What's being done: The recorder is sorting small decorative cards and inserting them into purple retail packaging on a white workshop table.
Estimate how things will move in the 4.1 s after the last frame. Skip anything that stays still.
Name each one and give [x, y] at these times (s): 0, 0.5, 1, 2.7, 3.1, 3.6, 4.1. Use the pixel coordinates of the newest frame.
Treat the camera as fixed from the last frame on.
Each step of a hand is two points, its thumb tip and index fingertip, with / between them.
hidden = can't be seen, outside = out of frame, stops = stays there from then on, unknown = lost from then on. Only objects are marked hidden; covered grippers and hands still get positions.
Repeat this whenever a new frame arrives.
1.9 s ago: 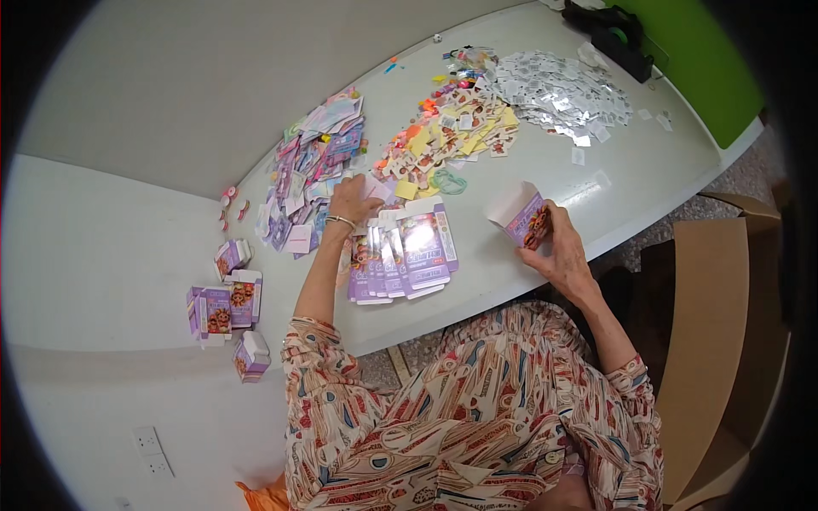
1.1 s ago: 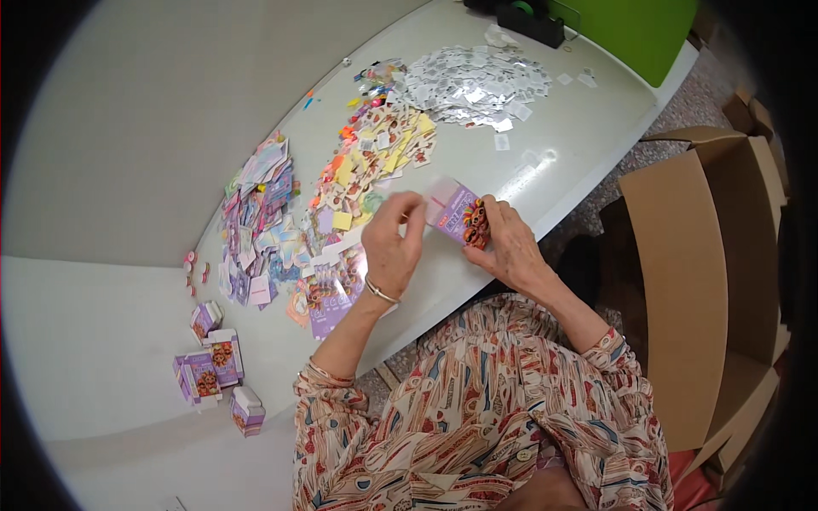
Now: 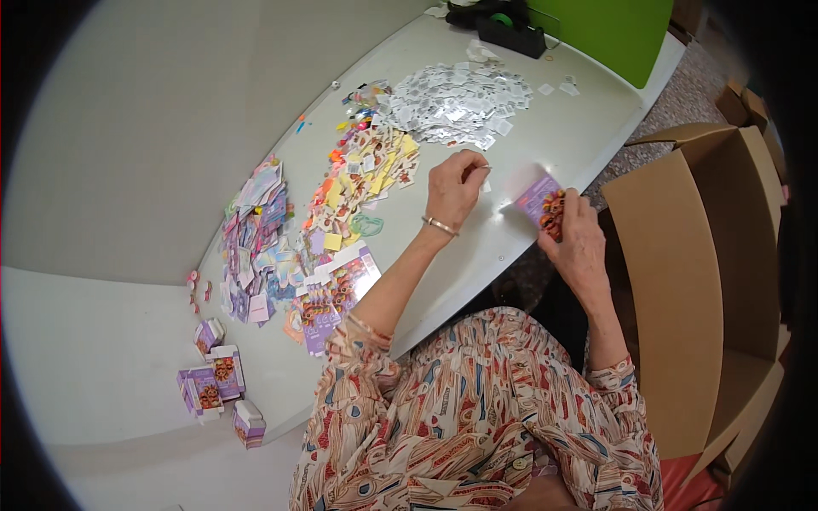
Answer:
purple retail box: [543, 204] [476, 209] [472, 203] [449, 219] [443, 233] [451, 217] [447, 216]
green cord packet: [367, 225] hidden hidden [363, 190] [417, 213] [429, 207] [427, 207]
left hand: [484, 172]/[484, 171] [417, 183]/[422, 167] [410, 180]/[406, 179] [359, 197]/[358, 195] [411, 219]/[412, 218] [361, 206]/[365, 198] [352, 222]/[351, 219]
right hand: [546, 233]/[568, 191] [487, 245]/[501, 202] [482, 235]/[498, 195] [465, 251]/[476, 212] [459, 261]/[464, 219] [459, 249]/[470, 202] [459, 247]/[472, 199]

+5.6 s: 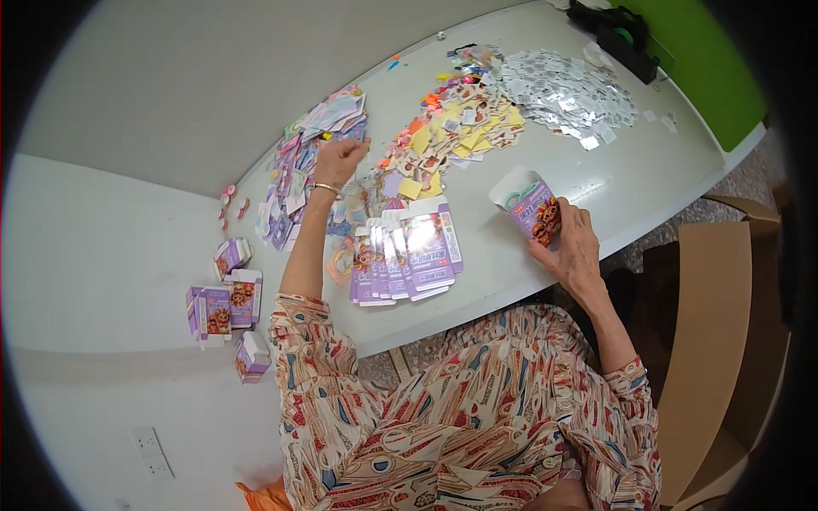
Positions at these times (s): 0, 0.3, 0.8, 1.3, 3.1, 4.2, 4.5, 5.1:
clear packet with purple card: [391, 187] [391, 187] [396, 167] [381, 191] hidden hidden hidden hidden
left hand: [364, 153]/[362, 152] [381, 187]/[374, 173] [378, 168]/[371, 163] [363, 182]/[360, 184] [492, 185]/[487, 169] [526, 200]/[528, 192] [524, 199]/[527, 190] [530, 215]/[538, 192]
right hand: [537, 242]/[560, 198] [534, 242]/[556, 197] [531, 241]/[555, 196] [534, 244]/[559, 195] [522, 240]/[560, 180] [532, 239]/[557, 186] [533, 242]/[556, 189] [529, 242]/[557, 179]

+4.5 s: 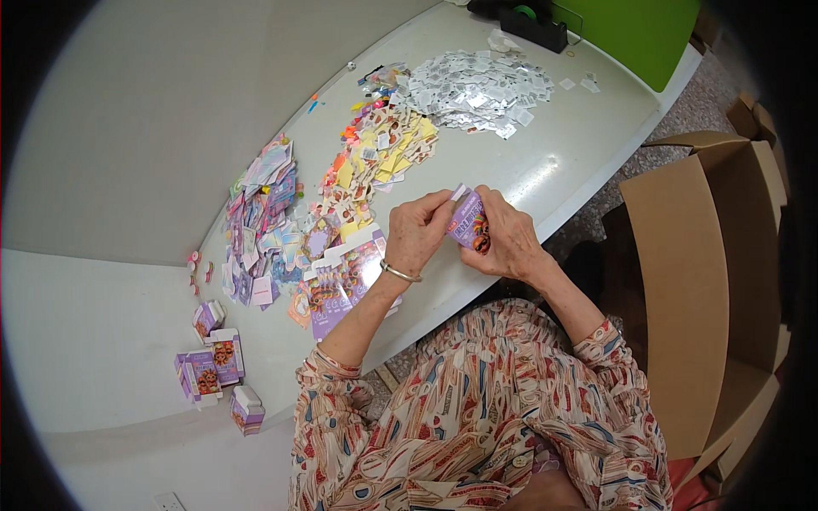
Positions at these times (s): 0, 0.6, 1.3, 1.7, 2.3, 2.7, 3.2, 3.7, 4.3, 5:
purple retail box: [469, 221] [473, 226] [494, 216] [526, 158] [534, 164] stops
purple retail box: [369, 271] [369, 271] [369, 271] [369, 271] [371, 276] [416, 231] [458, 237] [469, 247] stops
left hand: [450, 206]/[452, 195] [458, 220]/[462, 195] [481, 218]/[471, 180] [338, 234]/[316, 213] [376, 273]/[360, 251] [426, 215]/[413, 218] [434, 231]/[435, 212] [449, 257]/[455, 211] [450, 238]/[449, 212] [447, 246]/[453, 229]
right hand: [470, 243]/[479, 187] [466, 245]/[476, 177] [483, 232]/[500, 172] [513, 173]/[538, 119] [415, 299]/[417, 255] [407, 264]/[441, 202] [445, 257]/[461, 221] [458, 274]/[471, 235] [465, 267]/[483, 231] [465, 276]/[479, 236]

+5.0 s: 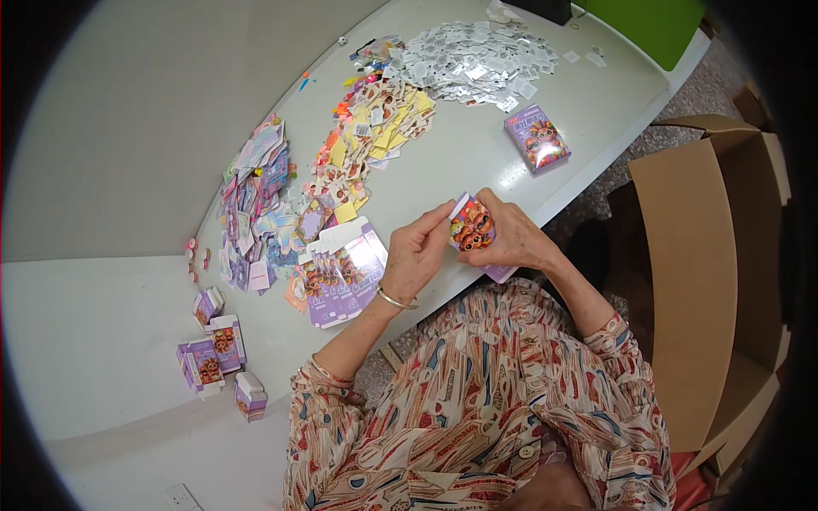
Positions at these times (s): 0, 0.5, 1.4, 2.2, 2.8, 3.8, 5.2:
purple retail box: [473, 229] [470, 237] [467, 235] [473, 237] [470, 231] [456, 198] [452, 194]
left hand: [446, 226]/[452, 207] [450, 217]/[454, 206] [442, 227]/[449, 218] [447, 248]/[454, 220] [439, 231]/[442, 214] [338, 189]/[330, 184] [365, 133]/[373, 131]
right hand: [466, 257]/[480, 215] [466, 265]/[475, 216] [467, 261]/[477, 216] [470, 263]/[475, 214] [466, 260]/[476, 197] [456, 232]/[471, 171] [460, 226]/[473, 168]

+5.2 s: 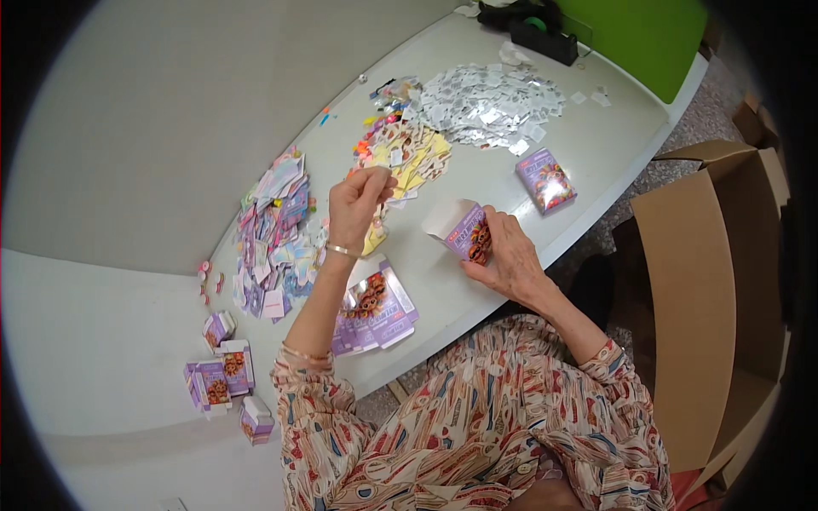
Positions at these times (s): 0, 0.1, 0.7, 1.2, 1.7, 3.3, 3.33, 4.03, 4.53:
purple retail box: [467, 234] [477, 227] [473, 226] [474, 225] [473, 224] [472, 215] [474, 215] [476, 228] [476, 232]
bunch of small silver packets: hidden hidden hidden [422, 168] [428, 202] stops
left hand: [386, 173]/[393, 171] [400, 150]/[403, 149] [440, 123]/[435, 122] [400, 148]/[402, 146] [390, 155]/[391, 150] [423, 179]/[425, 170] [416, 171]/[418, 162] [382, 233]/[383, 226] [371, 226]/[373, 222]
right hand: [472, 264]/[486, 208] [474, 258]/[492, 204] [474, 254]/[492, 204] [473, 252]/[492, 201] [474, 252]/[493, 202] [477, 248]/[490, 195] [478, 248]/[492, 195] [473, 258]/[495, 208] [476, 261]/[496, 209]

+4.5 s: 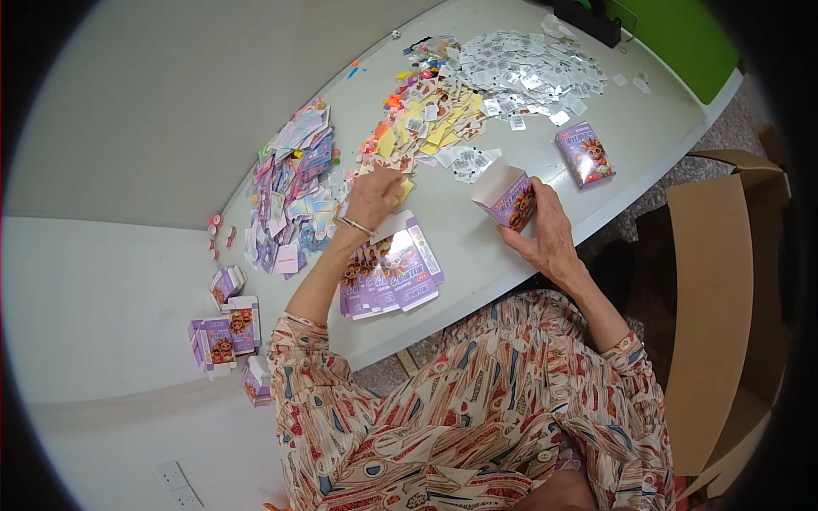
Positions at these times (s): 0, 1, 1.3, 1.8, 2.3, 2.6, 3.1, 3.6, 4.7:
purple retail box: [509, 199] [504, 202] [501, 206] [496, 211] [499, 209] [499, 208] [493, 214] [500, 219] [498, 224]
clear packet with gold-edged card: [347, 212] [347, 212] [347, 212] [347, 212] [347, 212] [351, 201] [346, 171] [484, 194] [496, 205]
left hand: [398, 184]/[400, 180] [398, 169]/[398, 165] [395, 166]/[398, 159] [409, 175]/[411, 167] [446, 195]/[450, 180] [364, 205]/[347, 197] [339, 179]/[336, 171] [453, 206]/[452, 189] [480, 210]/[477, 199]
right hand: [506, 229]/[531, 178] [505, 233]/[528, 182] [504, 234]/[526, 182] [501, 238]/[521, 185] [499, 236]/[522, 183] [496, 237]/[523, 182] [495, 243]/[513, 182] [490, 247]/[525, 190] [493, 248]/[511, 188]

